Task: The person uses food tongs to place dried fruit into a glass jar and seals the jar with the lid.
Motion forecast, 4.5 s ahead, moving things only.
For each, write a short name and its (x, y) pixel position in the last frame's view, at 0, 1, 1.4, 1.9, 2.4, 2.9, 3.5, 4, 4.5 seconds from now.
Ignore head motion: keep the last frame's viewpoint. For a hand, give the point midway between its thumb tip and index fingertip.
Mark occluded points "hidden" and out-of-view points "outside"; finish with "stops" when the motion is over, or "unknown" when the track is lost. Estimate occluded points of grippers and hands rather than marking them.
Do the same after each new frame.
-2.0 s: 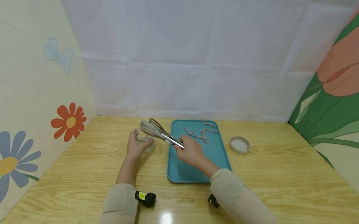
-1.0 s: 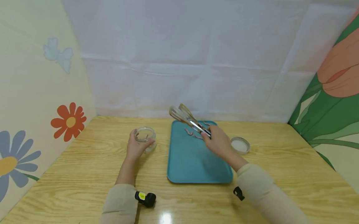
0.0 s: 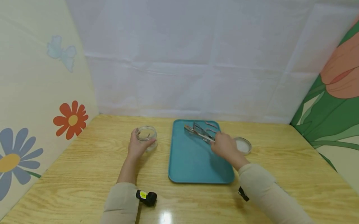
metal food tongs: (202, 134) (197, 136) (198, 134) (198, 124) (188, 122) (175, 124) (166, 131) (164, 135) (165, 135)
short pink dried fruit strip: (190, 132) (184, 133) (185, 129) (182, 116) (170, 112) (156, 113) (145, 122) (144, 130) hidden
right hand: (207, 144) (203, 145) (206, 144) (206, 137) (196, 136) (184, 138) (174, 144) stops

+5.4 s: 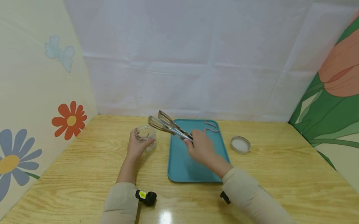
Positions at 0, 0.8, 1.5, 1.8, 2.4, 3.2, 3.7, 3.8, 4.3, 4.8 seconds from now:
metal food tongs: (172, 128) (205, 118) (219, 119) (220, 121) (221, 126) (220, 128) (221, 126) (222, 125) (221, 119) (210, 115)
slightly bent pink dried fruit strip: (210, 124) (210, 124) (210, 124) (210, 124) (210, 124) (210, 123) (211, 120) (212, 120) (209, 111) (196, 104)
right hand: (181, 139) (209, 129) (224, 130) (226, 131) (227, 133) (225, 137) (227, 135) (228, 135) (225, 130) (214, 127)

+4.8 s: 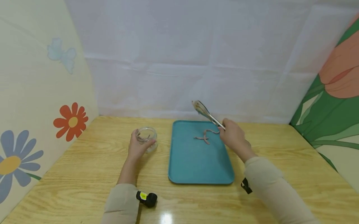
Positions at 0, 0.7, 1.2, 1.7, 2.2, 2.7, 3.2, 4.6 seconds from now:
metal food tongs: (210, 116) (187, 117) (173, 121) (164, 129) (163, 133) (163, 133) (165, 133) (204, 124)
slightly bent pink dried fruit strip: (196, 106) (172, 106) (157, 110) (146, 119) (144, 122) (145, 127) hidden hidden
right hand: (215, 129) (193, 130) (181, 135) (171, 142) (170, 144) (171, 146) (172, 145) (211, 138)

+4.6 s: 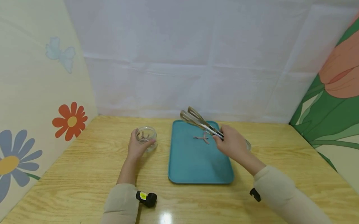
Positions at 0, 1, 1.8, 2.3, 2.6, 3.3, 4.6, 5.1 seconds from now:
metal food tongs: (203, 124) (220, 143) (221, 146) (221, 146) (224, 142) (227, 136) (187, 121) (176, 128)
curved pink dried fruit strip: (205, 138) (205, 138) (205, 137) (205, 137) (207, 133) (209, 128) (165, 109) (154, 118)
right hand: (210, 138) (229, 154) (228, 156) (228, 156) (232, 155) (234, 149) (196, 136) (185, 142)

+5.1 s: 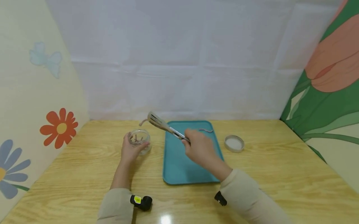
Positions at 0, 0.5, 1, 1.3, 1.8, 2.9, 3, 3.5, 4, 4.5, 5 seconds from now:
metal food tongs: (169, 129) (163, 137) (161, 140) (160, 139) (164, 136) (195, 126) (198, 128) (207, 131) (211, 137) (211, 140) (211, 141)
curved pink dried fruit strip: (146, 120) (140, 131) (138, 135) (138, 136) hidden hidden hidden hidden hidden hidden hidden
right hand: (179, 143) (172, 149) (168, 152) (168, 151) (172, 148) (200, 138) (203, 139) (213, 142) (219, 146) (219, 148) (218, 150)

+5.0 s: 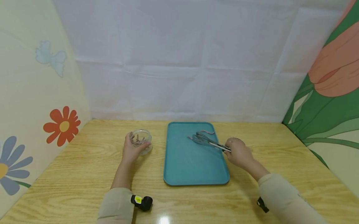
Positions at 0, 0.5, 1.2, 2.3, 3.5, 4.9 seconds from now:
metal food tongs: (213, 143) (212, 144) (212, 143) (206, 125) (168, 130) (166, 137)
long thin pink dried fruit strip: (195, 139) (195, 138) (196, 136) (189, 116) (149, 122) hidden
right hand: (219, 152) (220, 154) (219, 153) (212, 138) (177, 143) (174, 147)

